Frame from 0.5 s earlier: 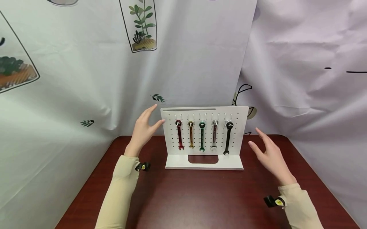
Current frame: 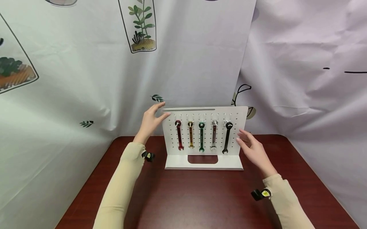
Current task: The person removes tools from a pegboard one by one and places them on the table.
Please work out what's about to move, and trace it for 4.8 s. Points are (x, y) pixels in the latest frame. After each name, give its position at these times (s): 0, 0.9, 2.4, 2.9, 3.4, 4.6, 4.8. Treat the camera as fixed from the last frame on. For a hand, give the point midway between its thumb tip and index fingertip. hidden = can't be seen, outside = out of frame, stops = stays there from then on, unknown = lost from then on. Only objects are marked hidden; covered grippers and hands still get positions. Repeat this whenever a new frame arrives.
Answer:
black wrench: (227, 138) (227, 138) (229, 140) (232, 142) (247, 140) (253, 160) (252, 164)
right hand: (237, 135) (228, 137) (227, 140) (231, 141) (245, 139) (252, 158) (251, 161)

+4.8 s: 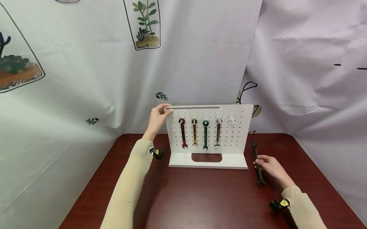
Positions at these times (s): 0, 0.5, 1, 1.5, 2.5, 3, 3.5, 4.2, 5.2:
black wrench: (257, 164) (257, 167) (256, 169) (256, 169) stops
right hand: (257, 160) (256, 164) (255, 165) (255, 165) (252, 162) (241, 151) (230, 144) (220, 139) (216, 141)

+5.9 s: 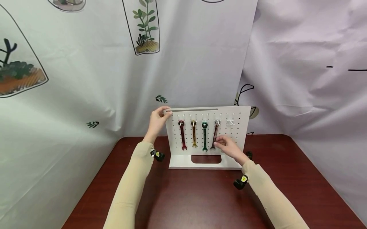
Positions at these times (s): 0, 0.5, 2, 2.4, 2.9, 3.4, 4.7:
silver wrench: (215, 136) (216, 138) (218, 140) (219, 141) (223, 143) (231, 143) (267, 148)
right hand: (214, 143) (213, 142) (216, 141) (217, 142) (221, 144) (230, 144) (267, 147)

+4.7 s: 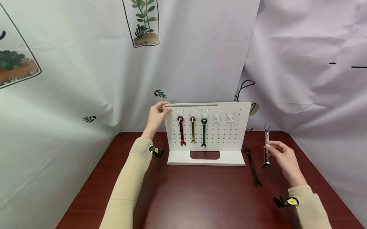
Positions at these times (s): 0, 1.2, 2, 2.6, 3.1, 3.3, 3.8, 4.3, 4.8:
silver wrench: (267, 146) (264, 159) (263, 164) (263, 167) (263, 170) stops
right hand: (266, 145) (264, 157) (263, 162) (263, 165) (263, 167) stops

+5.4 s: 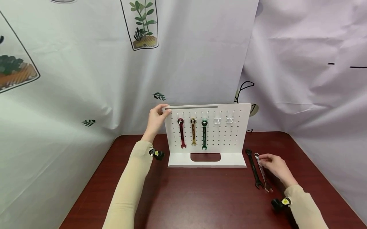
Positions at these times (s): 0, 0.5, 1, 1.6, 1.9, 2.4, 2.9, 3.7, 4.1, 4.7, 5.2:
right hand: (258, 162) (246, 153) (233, 146) (221, 144) (214, 143) (206, 141) (202, 138) (197, 135) (199, 133) stops

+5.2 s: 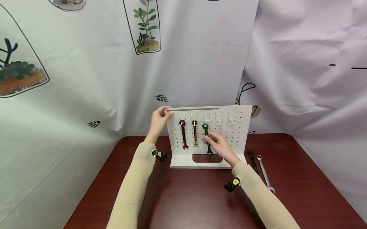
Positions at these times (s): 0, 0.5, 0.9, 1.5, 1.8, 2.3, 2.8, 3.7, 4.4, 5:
green wrench: (208, 139) (207, 141) (215, 140) (237, 135) (249, 135) (264, 139) (272, 148) (273, 159) (270, 160) (269, 162)
right hand: (201, 136) (201, 139) (209, 137) (232, 132) (245, 130) (261, 133) (270, 141) (272, 152) (269, 154) (267, 155)

